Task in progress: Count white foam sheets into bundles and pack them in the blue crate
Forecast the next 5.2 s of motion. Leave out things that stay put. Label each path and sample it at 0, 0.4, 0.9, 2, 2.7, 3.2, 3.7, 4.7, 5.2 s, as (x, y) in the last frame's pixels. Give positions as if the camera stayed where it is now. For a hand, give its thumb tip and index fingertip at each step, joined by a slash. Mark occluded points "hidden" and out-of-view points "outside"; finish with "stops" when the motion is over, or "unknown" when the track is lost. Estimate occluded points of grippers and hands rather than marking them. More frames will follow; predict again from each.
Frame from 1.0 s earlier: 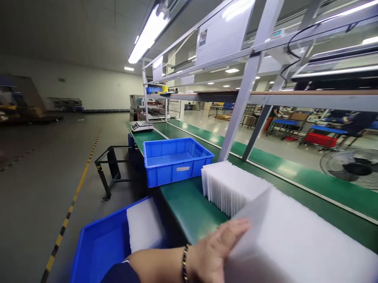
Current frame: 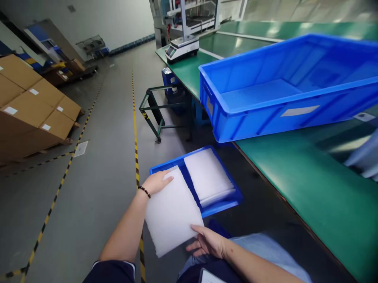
bundle of white foam sheets: (171, 211) (179, 202) (179, 194) (177, 186) (177, 188) (193, 214) (193, 214) hidden hidden
blue plastic crate with label: (286, 90) (286, 90) (286, 90) (286, 90) (286, 90) (299, 87) (242, 120) (196, 209) (203, 213)
left hand: (172, 177)/(169, 171) (182, 172)/(179, 170) (178, 174)/(174, 167) (174, 172)/(167, 164) (180, 192)/(175, 181) (213, 98)/(206, 98) (163, 125)/(165, 129) (144, 207)/(146, 207) unknown
right hand: (193, 225)/(185, 234) (197, 217)/(188, 231) (199, 214)/(201, 225) (227, 216)/(225, 224) (228, 218)/(224, 222) (240, 227)/(235, 228) (269, 250)/(258, 236) (255, 202)/(250, 188) (249, 201)/(245, 191)

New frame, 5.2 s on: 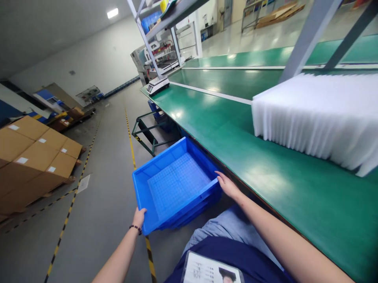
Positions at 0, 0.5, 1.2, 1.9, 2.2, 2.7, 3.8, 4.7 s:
blue plastic crate with label: (176, 186) (203, 166) stops
bundle of white foam sheets: (319, 118) (319, 118) (318, 126) outside outside outside outside outside
right hand: (213, 176)/(212, 172) (232, 212)/(225, 199) outside unknown

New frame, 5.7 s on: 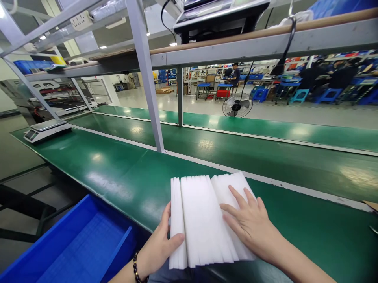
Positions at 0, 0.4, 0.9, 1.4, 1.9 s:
bundle of white foam sheets: (208, 220) (210, 220) (213, 220) (220, 219) (219, 219)
right hand: (224, 216)/(220, 208) (208, 220)/(221, 217) (216, 220)/(227, 218) (215, 219)/(208, 204) (183, 223)/(203, 214)

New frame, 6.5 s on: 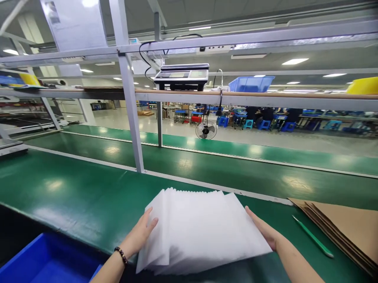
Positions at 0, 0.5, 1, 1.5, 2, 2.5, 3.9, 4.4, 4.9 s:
bundle of white foam sheets: (201, 228) (177, 225) (186, 217) (187, 218) (193, 229) (193, 231) (188, 227) stops
left hand: (156, 217)/(152, 208) (152, 199)/(154, 201) (153, 186)/(153, 196) (152, 195)/(158, 187) (163, 223)/(156, 210) (160, 230)/(155, 217) (157, 231)/(153, 218) stops
right hand: (242, 206)/(234, 221) (197, 208)/(199, 220) (235, 199)/(214, 206) (226, 198)/(212, 196) (220, 213)/(217, 216) (226, 213)/(222, 203) (220, 226)/(215, 213) (214, 233)/(213, 230) (205, 236)/(205, 229)

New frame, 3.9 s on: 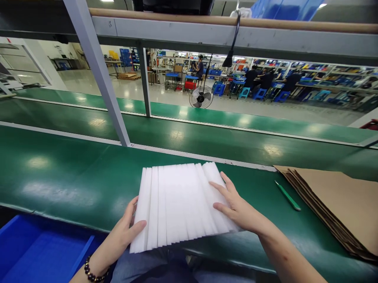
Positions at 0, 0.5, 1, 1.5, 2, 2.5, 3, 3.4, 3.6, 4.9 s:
right hand: (215, 202)/(210, 188) (208, 210)/(207, 204) (199, 215)/(199, 204) (201, 213)/(196, 204) (200, 215)/(194, 204) (192, 219)/(190, 207) (178, 222)/(186, 218) (179, 218)/(178, 212) (172, 220)/(178, 214) (157, 224)/(166, 215)

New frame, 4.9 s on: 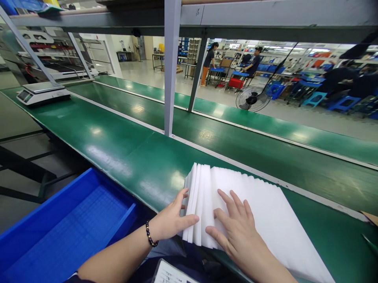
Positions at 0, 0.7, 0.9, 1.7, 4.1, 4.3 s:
bundle of white foam sheets: (245, 219) (247, 218) (243, 217) (249, 225) (90, 206) (90, 202)
left hand: (196, 218)/(190, 188) (196, 216)/(191, 189) (195, 215)/(190, 191) (201, 195)/(199, 192) (39, 216)/(39, 212) (48, 218)/(60, 209)
right hand: (208, 226)/(215, 220) (200, 225)/(205, 215) (230, 226)/(226, 198) unknown

